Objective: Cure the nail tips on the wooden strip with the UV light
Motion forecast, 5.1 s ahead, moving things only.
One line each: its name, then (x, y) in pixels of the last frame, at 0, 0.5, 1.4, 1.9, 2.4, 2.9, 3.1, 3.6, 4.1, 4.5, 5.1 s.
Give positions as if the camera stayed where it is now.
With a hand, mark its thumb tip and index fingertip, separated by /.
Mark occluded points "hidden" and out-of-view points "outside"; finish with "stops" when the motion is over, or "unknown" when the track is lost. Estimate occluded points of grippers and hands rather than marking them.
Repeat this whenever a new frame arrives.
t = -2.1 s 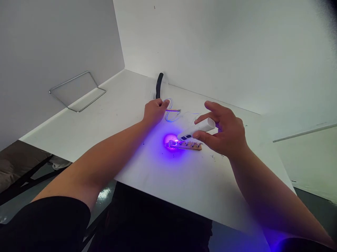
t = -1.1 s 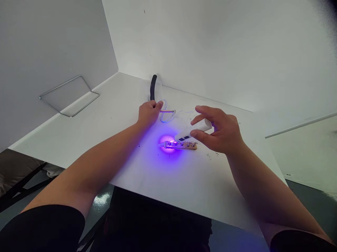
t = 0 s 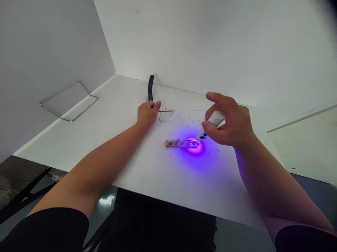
white UV light pen: (211, 125) (194, 127) (210, 124) (197, 126) (211, 129) (208, 130) (206, 130) (202, 126) (207, 126) (205, 129) (210, 131)
thin pink metal wand: (165, 111) (166, 111) (166, 110) (166, 111) (166, 111) (166, 111) (166, 111) (166, 110) (164, 110) (163, 109) (156, 98)
left hand: (160, 102)/(153, 112) (160, 102)/(153, 112) (160, 102)/(155, 112) (161, 102)/(154, 112) (160, 102)/(154, 112) (160, 102)/(154, 112) (160, 102)/(154, 112) (159, 102)/(153, 112) (158, 101)/(153, 112) (156, 100)/(151, 113) (149, 93)/(146, 108)
right hand: (207, 121)/(206, 97) (193, 126)/(195, 103) (206, 121)/(205, 102) (194, 127)/(200, 103) (204, 124)/(209, 99) (202, 124)/(206, 101) (201, 124)/(205, 101) (197, 125)/(208, 96) (203, 124)/(229, 95) (203, 127)/(221, 113) (210, 130)/(223, 117)

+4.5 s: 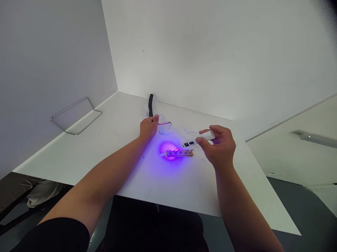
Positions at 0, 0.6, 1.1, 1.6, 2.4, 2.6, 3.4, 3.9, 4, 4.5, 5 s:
white UV light pen: (199, 139) (203, 141) (202, 143) (202, 142) (204, 141) (208, 141) (208, 142) (208, 142) (207, 143) stops
thin pink metal wand: (164, 123) (158, 114) (164, 123) (164, 126) (168, 128) (166, 127) stops
left hand: (158, 115)/(153, 126) (153, 111)/(149, 122) (161, 120)/(155, 131) (162, 124)/(155, 134) (165, 127)/(157, 135) (163, 126)/(157, 134) stops
right hand: (198, 138)/(210, 127) (203, 140)/(211, 130) (201, 141)/(207, 130) (202, 139)/(206, 128) (204, 139)/(213, 132) (207, 138)/(214, 133) (208, 138)/(211, 134) (208, 138)/(211, 134) (207, 138)/(210, 135) stops

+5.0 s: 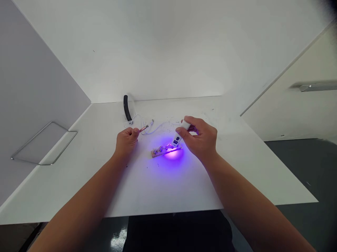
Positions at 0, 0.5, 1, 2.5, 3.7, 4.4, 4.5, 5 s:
white UV light pen: (181, 133) (182, 131) (179, 133) (164, 134) (177, 129) stops
right hand: (180, 130)/(183, 122) (180, 132)/(194, 114) (178, 132)/(185, 119) (162, 133)/(169, 121) (173, 124)/(184, 114) (175, 123)/(186, 113) (175, 123)/(186, 113) (173, 124)/(183, 115)

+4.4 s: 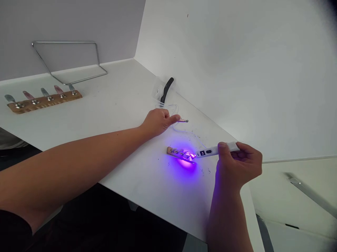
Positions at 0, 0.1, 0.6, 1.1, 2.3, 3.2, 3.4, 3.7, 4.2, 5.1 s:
white UV light pen: (217, 150) (218, 150) (215, 149) (213, 148) (207, 146) (206, 145) (212, 148) (217, 148) (198, 135) (193, 141)
left hand: (181, 117)/(164, 122) (181, 117)/(164, 122) (181, 117)/(165, 123) (181, 116)/(164, 122) (182, 115)/(165, 122) (182, 115)/(164, 121) (181, 115)/(164, 121) (181, 115)/(164, 121) (178, 112)/(162, 119) (177, 112)/(161, 119)
right hand: (221, 143)/(237, 143) (221, 143)/(237, 143) (218, 142)/(234, 142) (216, 142)/(232, 141) (209, 139)/(225, 139) (208, 138)/(225, 138) (215, 141)/(231, 141) (223, 140)/(237, 140) (205, 133)/(208, 136) (196, 170)/(199, 160)

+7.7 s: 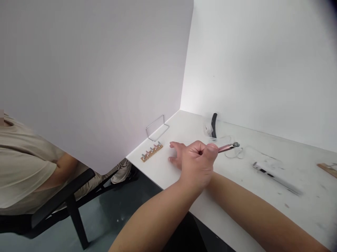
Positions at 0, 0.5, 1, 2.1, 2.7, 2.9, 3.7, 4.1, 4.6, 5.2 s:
thin pink metal wand: hidden (223, 144) (230, 142) (251, 177) (249, 177) (251, 176) (247, 165) stops
wooden strip with grey and pink nail tips: (152, 152) (153, 152) (206, 175) (276, 218) (275, 217) (271, 212) stops

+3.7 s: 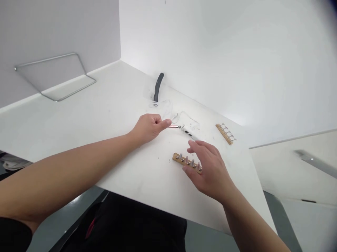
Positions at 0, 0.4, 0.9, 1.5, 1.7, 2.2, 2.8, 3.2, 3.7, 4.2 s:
thin pink metal wand: (174, 127) (174, 128) (174, 127) (173, 127) (173, 127) (174, 128) (174, 131) (176, 131) (184, 146) (183, 145)
grey nail tip on metal stand: (177, 156) (177, 156) (177, 156) (177, 156) (177, 156) (177, 156) (180, 154) (200, 145) (195, 150) (195, 147)
left hand: (171, 121)/(156, 128) (171, 122)/(156, 129) (171, 121)/(155, 128) (171, 121)/(155, 128) (171, 120)/(155, 128) (171, 121)/(155, 128) (173, 126)/(156, 129) (174, 127)/(157, 131) (178, 141)/(161, 141) (178, 140)/(161, 140)
right hand: (189, 165)/(189, 143) (183, 158)/(175, 141) (184, 157)/(172, 142) (183, 156)/(172, 143) (182, 155)/(172, 143) (182, 155)/(171, 144) (181, 153)/(175, 139) (198, 144)/(201, 127) (195, 149)/(204, 134) (191, 152)/(206, 132)

